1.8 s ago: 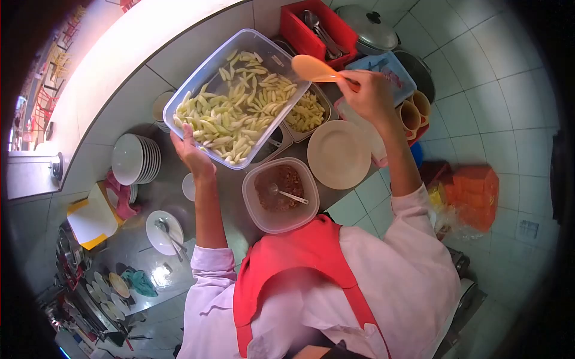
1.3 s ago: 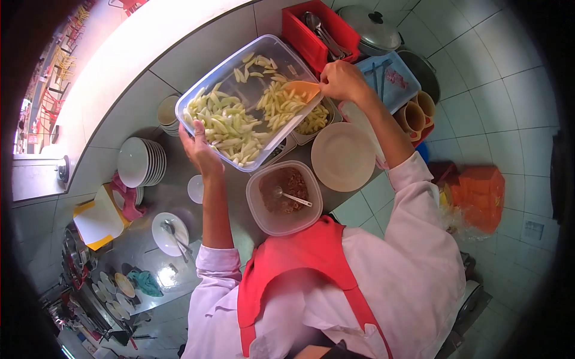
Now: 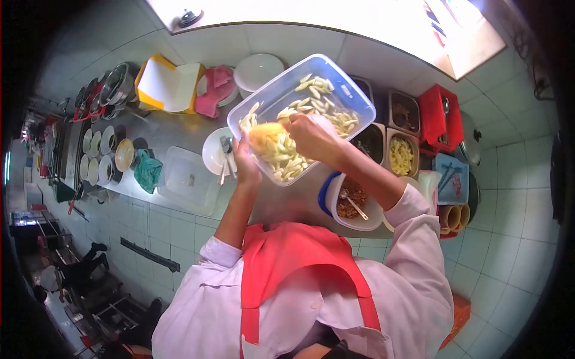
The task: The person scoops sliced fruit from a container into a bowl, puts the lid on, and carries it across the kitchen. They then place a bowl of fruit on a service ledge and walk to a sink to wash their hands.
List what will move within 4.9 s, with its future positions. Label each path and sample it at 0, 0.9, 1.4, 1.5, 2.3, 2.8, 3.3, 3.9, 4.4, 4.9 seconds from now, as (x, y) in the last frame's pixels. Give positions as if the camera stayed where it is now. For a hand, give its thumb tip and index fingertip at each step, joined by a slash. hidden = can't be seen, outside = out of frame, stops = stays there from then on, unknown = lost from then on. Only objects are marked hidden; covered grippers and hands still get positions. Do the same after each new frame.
clear plastic container of sliced fruit: (301, 117) (150, 171) (163, 157) (168, 148) (179, 117) (184, 116) (172, 118) (170, 121) (168, 118) (176, 114)
orange plastic serving spoon: (270, 135) (147, 186) (159, 167) (156, 158) (182, 139) (189, 134) (210, 79) (224, 65) (190, 111) (177, 133)
pink cloth: (216, 90) (203, 106) (137, 88) stops
left hand: (241, 131)/(248, 121) (121, 207)/(128, 200) (133, 186)/(138, 181) (135, 177)/(141, 170) (148, 143)/(151, 137) (152, 138)/(155, 137) (143, 142)/(146, 142) (138, 148)/(141, 150) (139, 144)/(143, 143) (150, 137)/(152, 142)
right hand: (294, 134)/(288, 129) (220, 113)/(219, 101) (163, 142)/(164, 136) (180, 152)/(180, 143) (202, 131)/(196, 130) (195, 126)/(199, 126) (220, 72)/(224, 74) (240, 65)/(240, 65) (202, 98)/(205, 99) (184, 129)/(186, 129)

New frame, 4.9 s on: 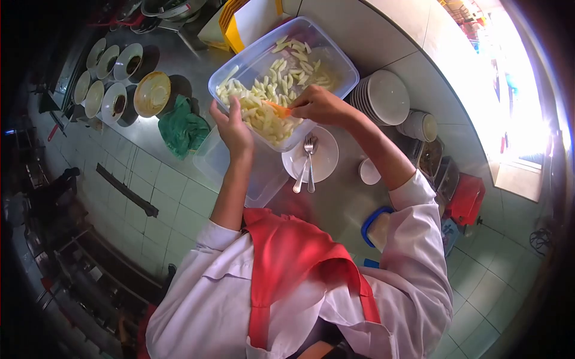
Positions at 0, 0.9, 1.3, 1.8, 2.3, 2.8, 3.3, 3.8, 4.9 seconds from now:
clear plastic container of sliced fruit: (283, 81) (259, 68) (261, 71) (286, 78) (292, 87) (291, 83) (292, 83) (289, 87) (290, 79)
orange plastic serving spoon: (277, 109) (359, 65) (373, 43) (247, 72) (261, 61) (256, 105) (290, 107) (327, 76) (296, 117)
left hand: (230, 96)/(220, 97) (202, 91)/(197, 91) (203, 94)/(198, 92) (214, 94)/(216, 83) (219, 92)/(219, 82) (209, 87)/(213, 76) (214, 89)/(219, 82) (223, 90)/(227, 80) (230, 84)/(225, 84)
right hand: (294, 113)/(289, 109) (379, 70)/(378, 70) (392, 63)/(387, 58) (281, 81)/(271, 69) (298, 73)/(293, 57) (294, 118)/(283, 101) (321, 107)/(311, 102) (357, 89)/(346, 78) (311, 120)/(310, 120)

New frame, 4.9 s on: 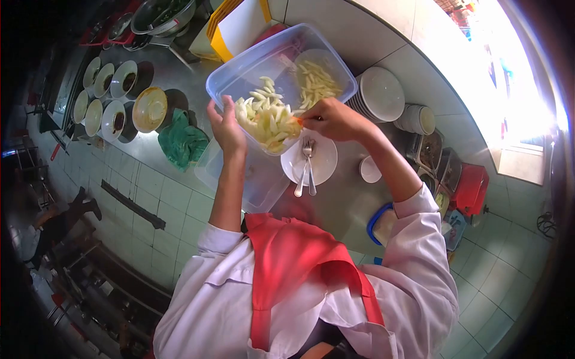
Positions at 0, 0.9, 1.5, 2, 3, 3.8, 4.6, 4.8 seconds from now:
clear plastic container of sliced fruit: (281, 85) (252, 74) (246, 82) (259, 80) (278, 79) (289, 78) (270, 73) (252, 71)
orange plastic serving spoon: (289, 122) (344, 67) (344, 67) (307, 71) (318, 89) (266, 112) (306, 72) (341, 62)
left hand: (222, 96)/(218, 96) (193, 96)/(188, 103) (183, 110)/(184, 103) (199, 106)/(200, 97) (214, 96)/(215, 86) (238, 95)/(227, 87) (210, 96)/(207, 88) (193, 101)/(193, 100)
right hand: (305, 124)/(304, 124) (360, 76)/(362, 76) (360, 84)/(361, 82) (330, 83)/(331, 85) (350, 91)/(348, 89) (277, 125)/(278, 125) (326, 78)/(320, 77) (361, 68)/(354, 66)

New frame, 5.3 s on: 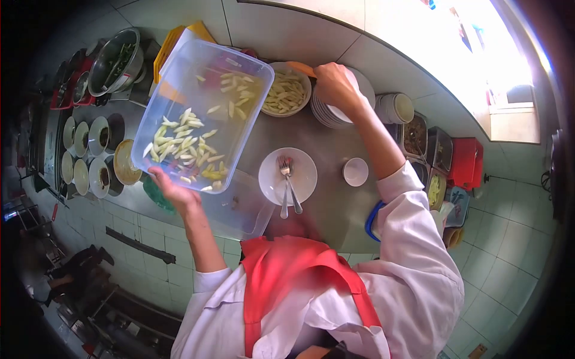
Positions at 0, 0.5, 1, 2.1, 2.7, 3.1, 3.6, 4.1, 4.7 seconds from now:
clear plastic container of sliced fruit: (203, 115) (201, 124) (233, 121) (234, 120) (235, 110) (236, 107) (242, 104) (238, 105) (201, 118)
orange plastic serving spoon: (304, 69) (298, 79) (187, 134) (242, 119) (260, 133) (242, 156) (245, 159) (252, 133) (313, 61)
left hand: (148, 172)/(147, 160) (141, 180)/(144, 164) (163, 164)/(167, 142) (165, 158)/(179, 139) (175, 148)/(171, 127) (185, 129)/(176, 118) (190, 126)/(184, 119) (185, 128)/(181, 123) (150, 165)/(152, 161)
right hand: (322, 87)/(321, 84) (318, 95)/(317, 90) (225, 130)/(212, 122) (288, 122)/(258, 108) (295, 137)/(287, 130) (271, 165)/(269, 163) (272, 169)/(272, 161) (278, 134)/(272, 135) (334, 66)/(329, 61)

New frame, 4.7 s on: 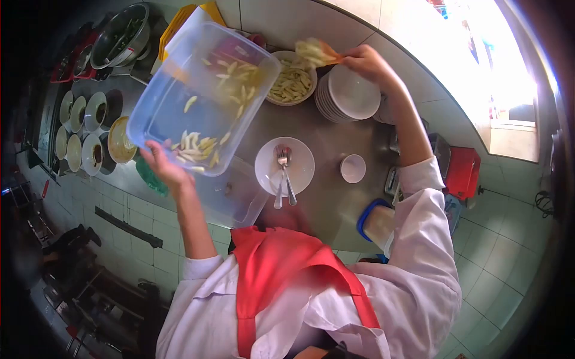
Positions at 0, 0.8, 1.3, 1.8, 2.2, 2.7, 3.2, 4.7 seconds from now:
clear plastic container of sliced fruit: (204, 98) (207, 129) (287, 148) (348, 177) (356, 191) (366, 204) (366, 199) (391, 196)
orange plastic serving spoon: (323, 53) (287, 61) (348, 111) (321, 206) (350, 261) (349, 208) (374, 229) (361, 239)
left hand: (146, 142)/(148, 139) (141, 190)/(144, 169) (212, 187)/(209, 155) (271, 210)/(267, 174) (280, 219)/(279, 181) (296, 230)/(291, 187) (298, 224)/(287, 183) (358, 203)/(332, 176)
right hand: (345, 60)/(340, 55) (329, 82)/(313, 57) (371, 140)/(374, 126) (356, 209)/(354, 198) (375, 265)/(372, 257) (375, 217)/(372, 208) (399, 237)/(395, 229) (368, 258)/(368, 251)

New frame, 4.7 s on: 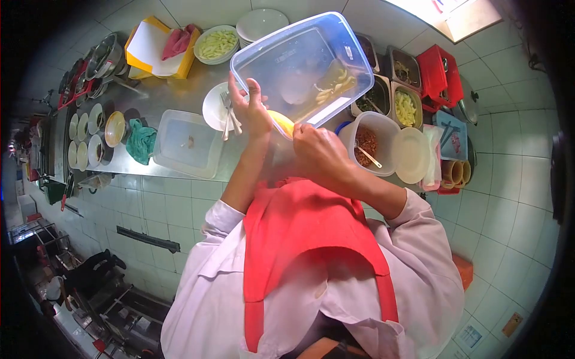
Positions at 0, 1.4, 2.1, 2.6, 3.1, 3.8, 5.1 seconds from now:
clear plastic container of sliced fruit: (302, 74) (361, 55) (374, 59) (381, 60) (374, 60) (376, 56) (388, 63)
orange plastic serving spoon: (282, 123) (424, 109) (398, 78) (363, 91) (368, 91) (372, 83) (394, 63)
left hand: (250, 78)/(235, 75) (321, 45)/(307, 50) (336, 52)/(317, 47) (344, 52)/(328, 42) (344, 51)/(321, 46) (345, 46)/(326, 46) (346, 50)/(335, 45)
right hand: (304, 147)/(305, 141) (430, 122)/(428, 116) (414, 87)/(411, 86) (384, 94)/(377, 94) (387, 113)/(383, 107) (391, 94)/(383, 94) (410, 75)/(405, 68)

